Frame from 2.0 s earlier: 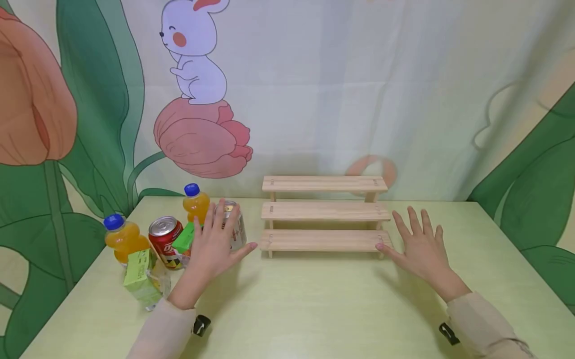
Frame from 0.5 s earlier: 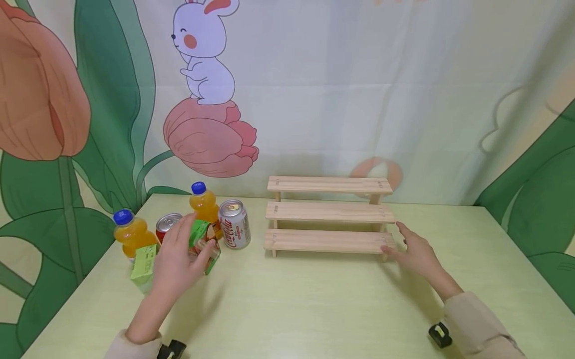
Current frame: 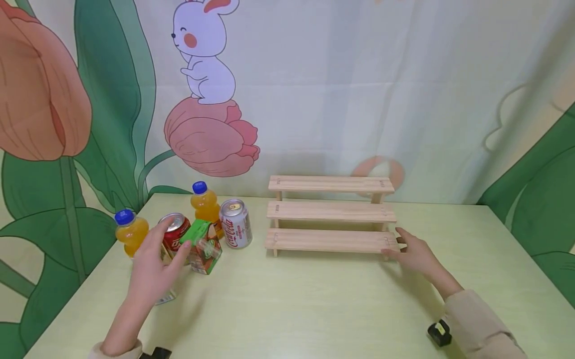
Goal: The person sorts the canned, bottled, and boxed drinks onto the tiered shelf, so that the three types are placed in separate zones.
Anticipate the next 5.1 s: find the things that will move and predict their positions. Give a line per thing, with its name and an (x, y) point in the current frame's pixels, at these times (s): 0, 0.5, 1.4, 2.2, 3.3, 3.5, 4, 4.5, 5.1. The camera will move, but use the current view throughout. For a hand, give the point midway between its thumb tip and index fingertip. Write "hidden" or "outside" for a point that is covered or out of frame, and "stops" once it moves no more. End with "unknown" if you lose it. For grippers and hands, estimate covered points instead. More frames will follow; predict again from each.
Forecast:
light green pear juice carton: (164, 294) (164, 294) (155, 273) (160, 272) (179, 261) (182, 261) (202, 256) (227, 254) (245, 244)
left hand: (192, 225) (170, 233) (165, 252) (168, 256) (186, 245) (190, 247) (208, 242) (234, 241) (249, 230)

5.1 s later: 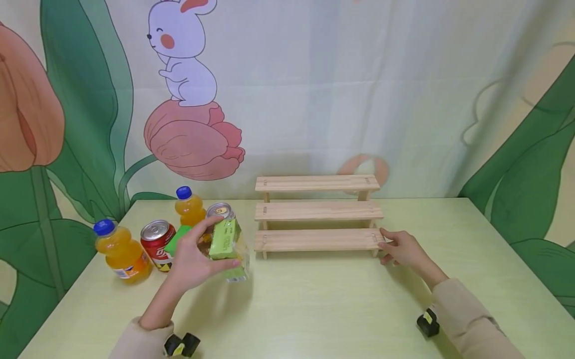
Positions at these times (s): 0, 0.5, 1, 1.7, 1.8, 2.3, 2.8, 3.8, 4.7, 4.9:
light green pear juice carton: (230, 250) (244, 237) (257, 223) (271, 208) (274, 207) (283, 202) (292, 195) (314, 186) (324, 175) (325, 175)
left hand: (237, 233) (249, 223) (264, 208) (276, 194) (280, 193) (288, 188) (294, 182) (315, 173) (327, 163) (328, 163)

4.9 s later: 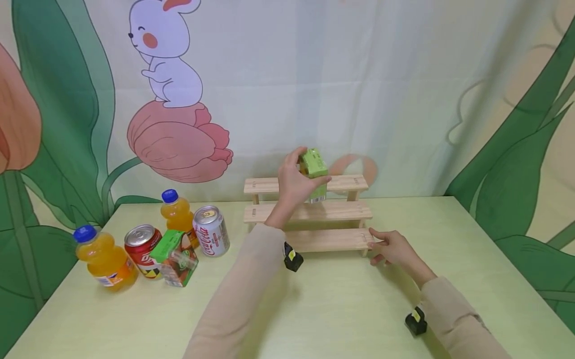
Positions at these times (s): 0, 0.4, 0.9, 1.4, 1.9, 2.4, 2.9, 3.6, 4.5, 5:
light green pear juice carton: (314, 176) (314, 175) (314, 173) (316, 172) (321, 168) (324, 167) (325, 165) (324, 165) (327, 165) (329, 164)

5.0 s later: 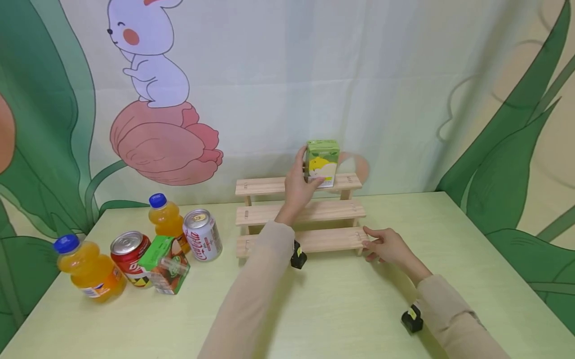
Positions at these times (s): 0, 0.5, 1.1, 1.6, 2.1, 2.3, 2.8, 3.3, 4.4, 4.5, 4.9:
left hand: (313, 163) (306, 168) (299, 172) (297, 175) (294, 185) (293, 190) (286, 202) (277, 211) (253, 227) (252, 228) (237, 231)

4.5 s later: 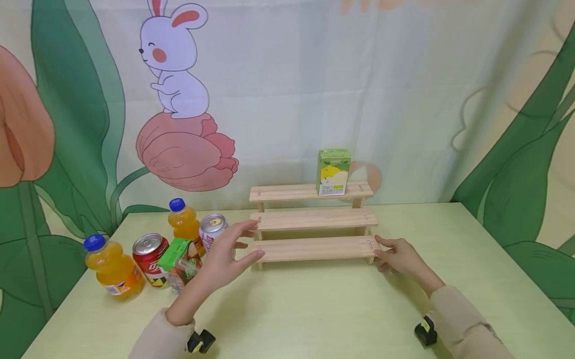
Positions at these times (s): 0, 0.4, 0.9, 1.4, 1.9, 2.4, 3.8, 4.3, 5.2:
green and red juice carton: (181, 265) (181, 265) (181, 265) (181, 265) (181, 265) (181, 265) (187, 265) (190, 265) (199, 260)
left hand: (264, 232) (250, 235) (236, 236) (217, 237) (203, 241) (189, 243) (185, 252) (184, 251) (189, 248)

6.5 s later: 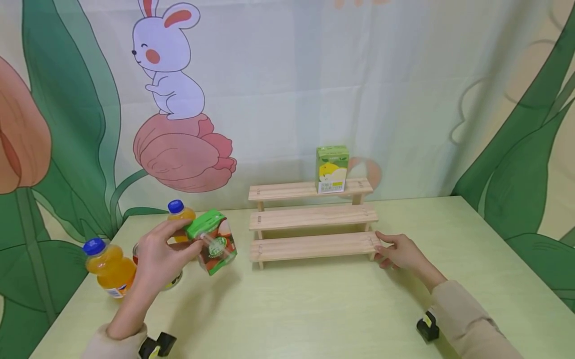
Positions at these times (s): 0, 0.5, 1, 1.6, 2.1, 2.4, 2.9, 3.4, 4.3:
green and red juice carton: (213, 242) (221, 236) (231, 229) (247, 218) (257, 214) (262, 212) (268, 203) (274, 194) (280, 181)
left hand: (204, 227) (211, 221) (222, 214) (238, 207) (249, 202) (254, 200) (259, 192) (264, 184) (270, 170)

